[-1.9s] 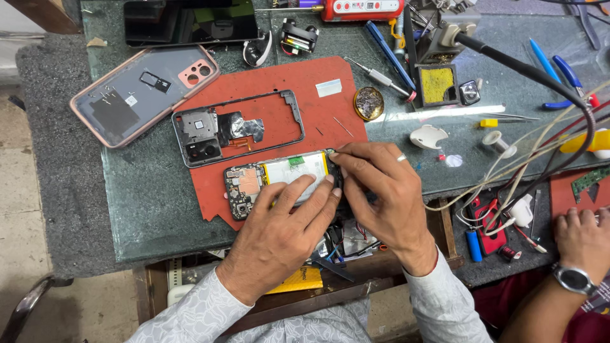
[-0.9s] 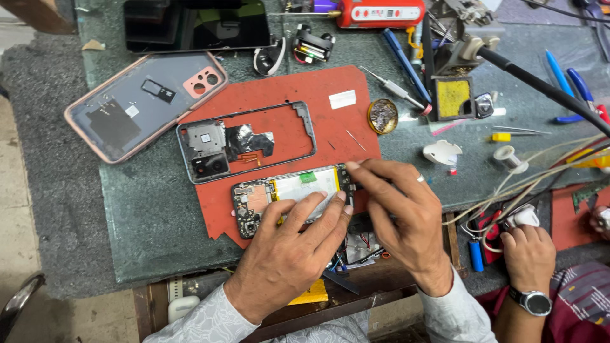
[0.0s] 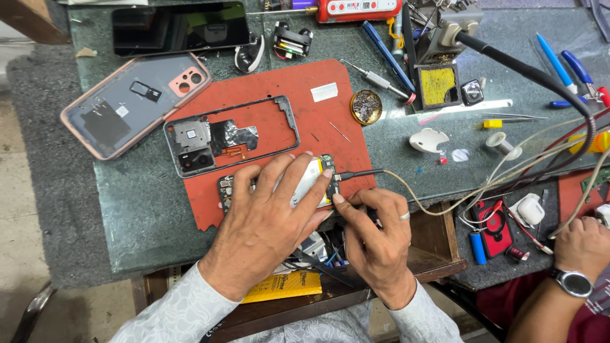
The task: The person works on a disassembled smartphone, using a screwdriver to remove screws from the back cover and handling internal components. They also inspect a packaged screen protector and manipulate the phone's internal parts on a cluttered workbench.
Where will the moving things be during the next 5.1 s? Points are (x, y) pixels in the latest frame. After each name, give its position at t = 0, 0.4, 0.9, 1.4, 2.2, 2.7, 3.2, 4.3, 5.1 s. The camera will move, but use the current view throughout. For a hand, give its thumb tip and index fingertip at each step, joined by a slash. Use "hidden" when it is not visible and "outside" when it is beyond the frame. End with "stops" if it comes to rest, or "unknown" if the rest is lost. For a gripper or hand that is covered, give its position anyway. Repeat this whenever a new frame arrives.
phone mid-frame with camera cover: (232, 136) (232, 136) (232, 135) (236, 135) (254, 196) (230, 248) (265, 204) (270, 200) (270, 199)
left hand: (324, 218)/(323, 173) (232, 189)/(204, 135) (202, 195)/(182, 124) (200, 188)/(183, 110) (186, 223)/(186, 193) (167, 269)/(146, 207) (204, 228)/(193, 194) (225, 222)/(207, 189) (247, 256)/(244, 231)
right hand: (352, 218)/(339, 198) (359, 212)/(354, 194) (354, 215)/(350, 201) (345, 215)/(344, 200) (298, 210)/(295, 193) (289, 267)/(274, 271) (312, 224)/(321, 183) (266, 222)/(266, 212) (267, 219)/(269, 210)

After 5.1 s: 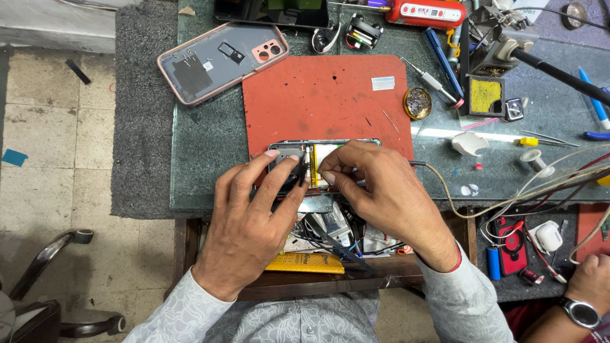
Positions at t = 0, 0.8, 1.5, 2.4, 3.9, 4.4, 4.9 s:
left hand: (301, 209)/(304, 186) (300, 203)/(299, 186) (293, 205)/(298, 178) (263, 197)/(274, 152) (288, 200)/(281, 141) (292, 197)/(292, 137) (299, 197)/(299, 137)
right hand: (328, 176)/(329, 171) (332, 180)/(329, 171) (333, 176)/(331, 169) (352, 198)/(350, 124) (358, 191)/(356, 130) (355, 192)/(356, 134) (343, 193)/(342, 133)

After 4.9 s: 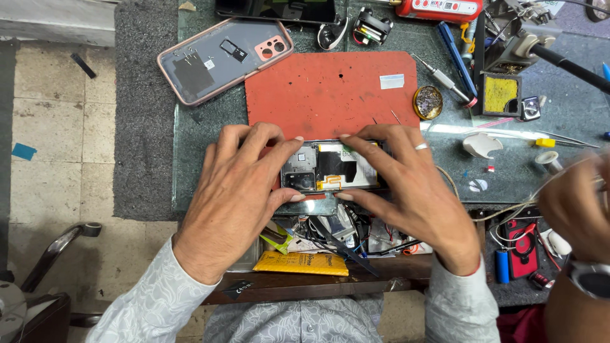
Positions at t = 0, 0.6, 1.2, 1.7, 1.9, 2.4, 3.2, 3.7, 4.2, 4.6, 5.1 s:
beige charging cable with black plug: (440, 170) (440, 170) (440, 170) (440, 170) (440, 170) (440, 170) (440, 170) (440, 170) (440, 170) (446, 180) (456, 154)
left hand: (299, 203)/(300, 140) (295, 203)/(300, 146) (281, 188)/(263, 116) (287, 153)/(298, 128) (288, 163)/(296, 138) (293, 173)/(298, 164) (293, 181)/(300, 174) (312, 189)/(315, 186) (329, 187)/(335, 186) (328, 184)/(337, 182) (326, 184)/(333, 181)
right hand: (345, 199)/(345, 136) (326, 199)/(321, 141) (334, 193)/(323, 125) (326, 193)/(324, 121) (322, 198)/(320, 128) (307, 154)/(304, 148) (309, 150)/(310, 149) (314, 139)/(310, 141) (350, 124)/(338, 106) (412, 176)/(410, 166) (425, 146)/(408, 146)

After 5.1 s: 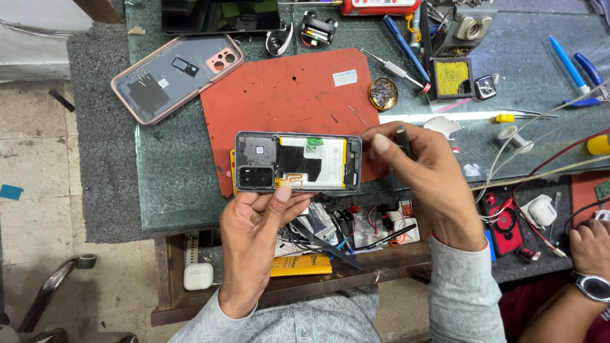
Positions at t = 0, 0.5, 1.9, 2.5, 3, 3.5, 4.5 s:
beige charging cable with black plug: (404, 143) (387, 141) (390, 179) (383, 179) (382, 171) (355, 122) (322, 113)
left hand: (285, 189)/(295, 185) (284, 187)/(296, 183) (319, 193)/(316, 184) (330, 196)/(324, 185) (280, 191)/(279, 185) stops
right hand: (376, 139)/(364, 141) (362, 141)/(358, 151) (353, 186)/(352, 169) (347, 189)/(343, 171) (354, 178)/(350, 154) (327, 148)/(325, 148) (301, 142)/(295, 145)

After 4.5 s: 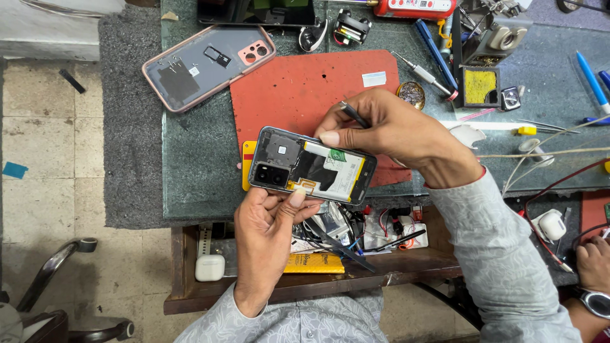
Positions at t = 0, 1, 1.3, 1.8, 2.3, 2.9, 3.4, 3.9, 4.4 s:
opened smartphone with exposed battery: (312, 166) (311, 168) (309, 165) (313, 168) (307, 167) (293, 169) (294, 176) (305, 155) (327, 140)
phone mid-frame with camera cover: (312, 166) (311, 168) (309, 165) (313, 168) (307, 167) (293, 169) (294, 176) (305, 155) (327, 140)
beige charging cable with black plug: (356, 115) (347, 100) (404, 177) (398, 190) (394, 187) (465, 205) stops
left hand: (299, 192)/(300, 186) (297, 192)/(299, 184) (295, 189)/(299, 184) (299, 193)/(301, 187) (296, 192)/(299, 188) (269, 217)/(276, 198) (296, 231)/(287, 174) (331, 169)/(341, 152) (338, 157)/(358, 140)
right hand: (328, 142)/(320, 145) (335, 128)/(321, 113) (393, 184)/(392, 162) (382, 197)/(382, 179) (375, 190)/(378, 175) (328, 203)/(330, 151) (331, 210)/(330, 167) (368, 189)/(370, 159) (407, 180)/(399, 157)

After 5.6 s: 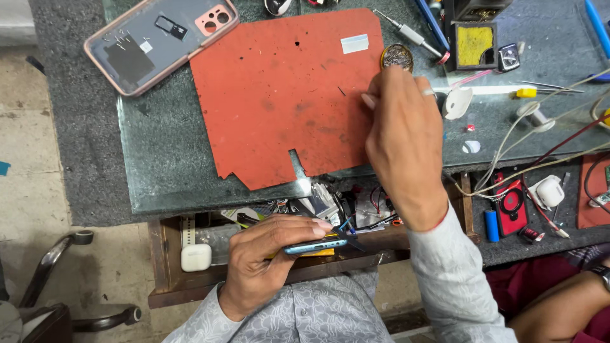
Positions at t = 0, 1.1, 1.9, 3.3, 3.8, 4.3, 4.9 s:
opened smartphone with exposed battery: (313, 246) (307, 240) (307, 239) (302, 246) stops
phone mid-frame with camera cover: (313, 246) (307, 240) (307, 239) (302, 246) stops
thin metal pin: (372, 99) (328, 237) hidden hidden hidden hidden hidden
left hand: (307, 243)/(318, 231) (286, 241)/(309, 223) (285, 243)/(307, 222) (290, 241)/(306, 228) (285, 243)/(303, 228) stops
right hand: (372, 90)/(376, 95) (343, 243)/(344, 233) (333, 242)/(338, 235) (326, 245)/(338, 242) (324, 246)/(331, 241) (329, 246)/(333, 240) (321, 245)/(333, 244)

